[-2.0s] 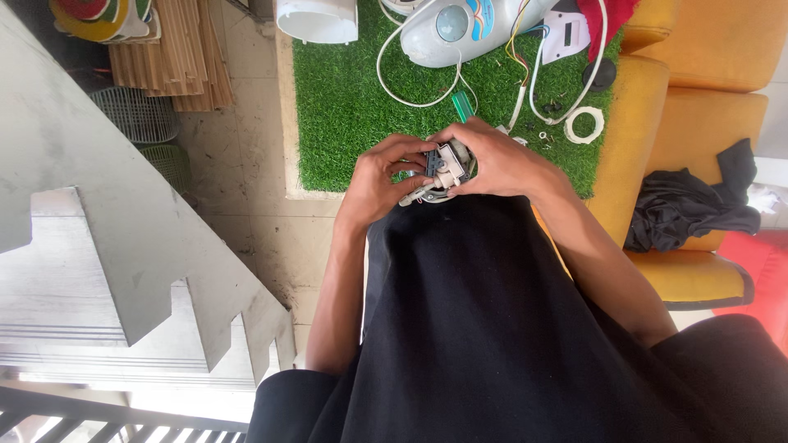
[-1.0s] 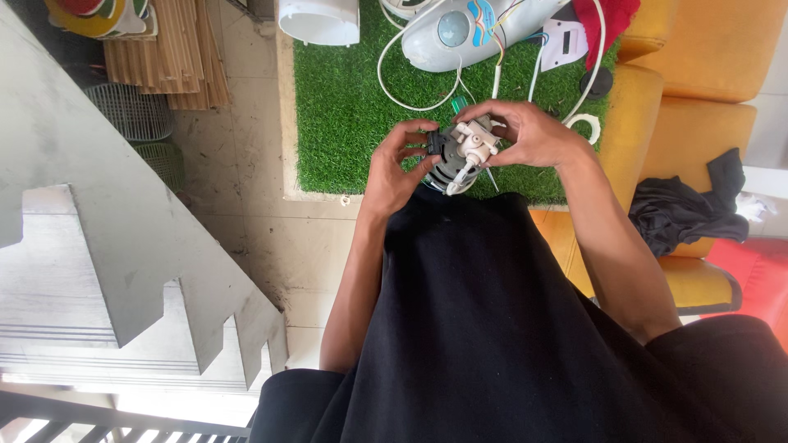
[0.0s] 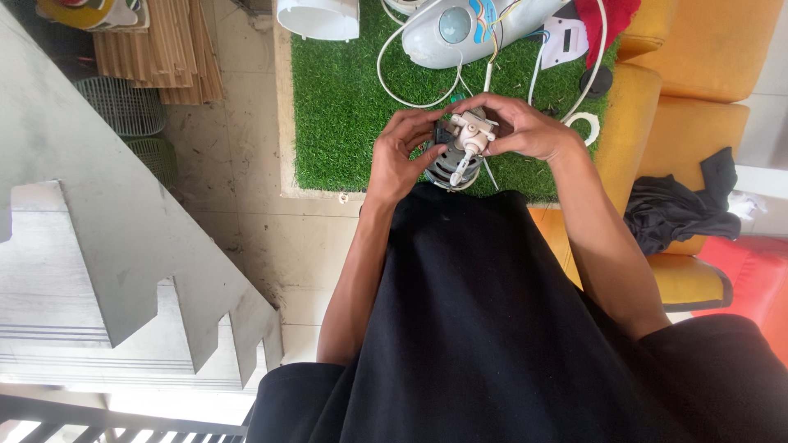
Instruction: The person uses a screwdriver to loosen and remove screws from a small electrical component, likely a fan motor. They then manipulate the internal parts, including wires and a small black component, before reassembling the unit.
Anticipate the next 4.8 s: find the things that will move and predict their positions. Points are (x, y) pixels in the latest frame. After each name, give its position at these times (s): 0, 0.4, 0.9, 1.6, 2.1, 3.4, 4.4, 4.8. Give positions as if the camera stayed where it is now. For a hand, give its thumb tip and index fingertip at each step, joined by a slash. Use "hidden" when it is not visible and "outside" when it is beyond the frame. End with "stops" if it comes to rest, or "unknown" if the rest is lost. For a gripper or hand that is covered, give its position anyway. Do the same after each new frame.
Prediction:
left hand: (445, 152)/(439, 117) (454, 152)/(448, 124) (455, 151)/(449, 125) (451, 146)/(444, 125) (456, 145)/(446, 122) (451, 130)/(447, 129) stops

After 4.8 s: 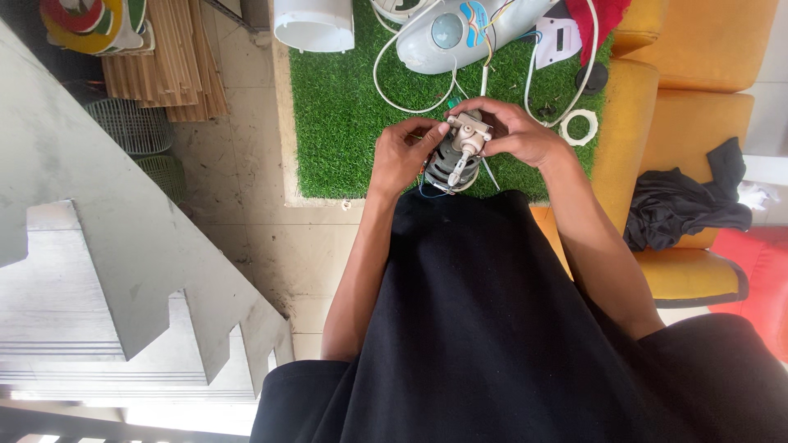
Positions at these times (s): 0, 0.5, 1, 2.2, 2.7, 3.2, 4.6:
small dark screw: hidden hidden hidden hidden hidden (541, 166) (450, 152)
left hand: (445, 127)/(441, 125) (446, 129)/(443, 127) (449, 136)/(447, 132) (441, 133)/(438, 138) (443, 143)/(443, 141) (442, 142)/(444, 141) (439, 138)/(441, 135)
right hand: (484, 158)/(454, 113) (509, 153)/(498, 103) (439, 188)/(483, 116) (461, 194)/(473, 123) (503, 173)/(503, 147) (544, 169)/(545, 161) (449, 163)/(453, 155)

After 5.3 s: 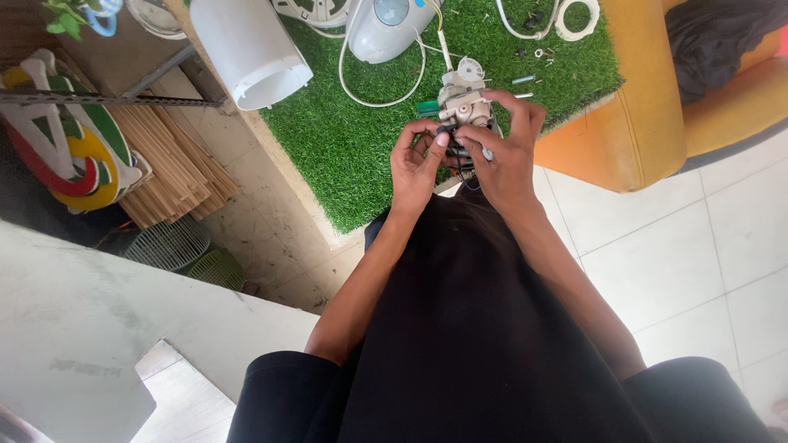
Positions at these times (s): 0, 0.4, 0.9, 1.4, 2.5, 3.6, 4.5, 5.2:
fan motor with white gearbox: (469, 127) (468, 127) (471, 127) (471, 125) (474, 132) (465, 139) (452, 156) (459, 183)
green-handled screwdriver: (433, 108) (433, 108) (433, 108) (433, 108) (433, 108) (495, 103) (495, 103) (494, 111)
left hand: (444, 137)/(442, 128) (446, 138)/(444, 129) (448, 140)/(443, 126) (447, 135)/(442, 103) (453, 129)/(440, 112) (438, 138)/(428, 122) (427, 162)/(421, 116) (440, 195)/(431, 153)
right hand: (460, 140)/(460, 133) (460, 141)/(461, 134) (461, 140)/(465, 133) (465, 138)/(466, 130) (524, 110)/(527, 105) (488, 110)/(489, 104) (492, 100)/(498, 97) (490, 105)/(490, 98)

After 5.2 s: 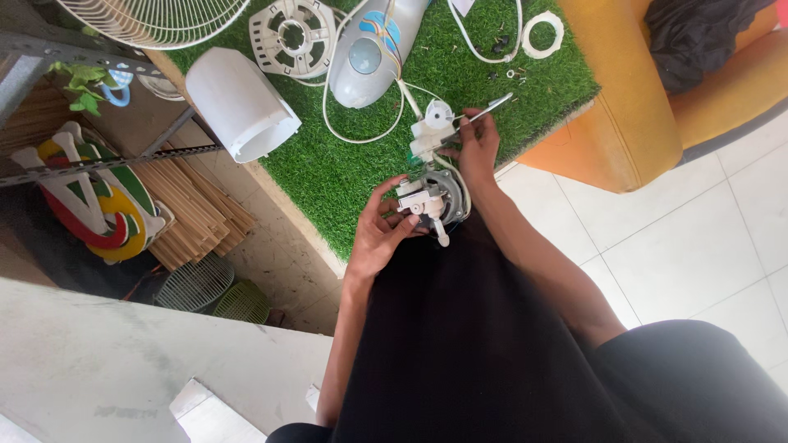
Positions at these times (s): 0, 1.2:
fan motor with white gearbox: (432, 203) (431, 171)
green-handled screwdriver: (462, 127) (476, 197)
left hand: (415, 217)/(402, 177) (416, 176)/(405, 136)
right hand: (464, 119)/(464, 111) (448, 211)/(453, 186)

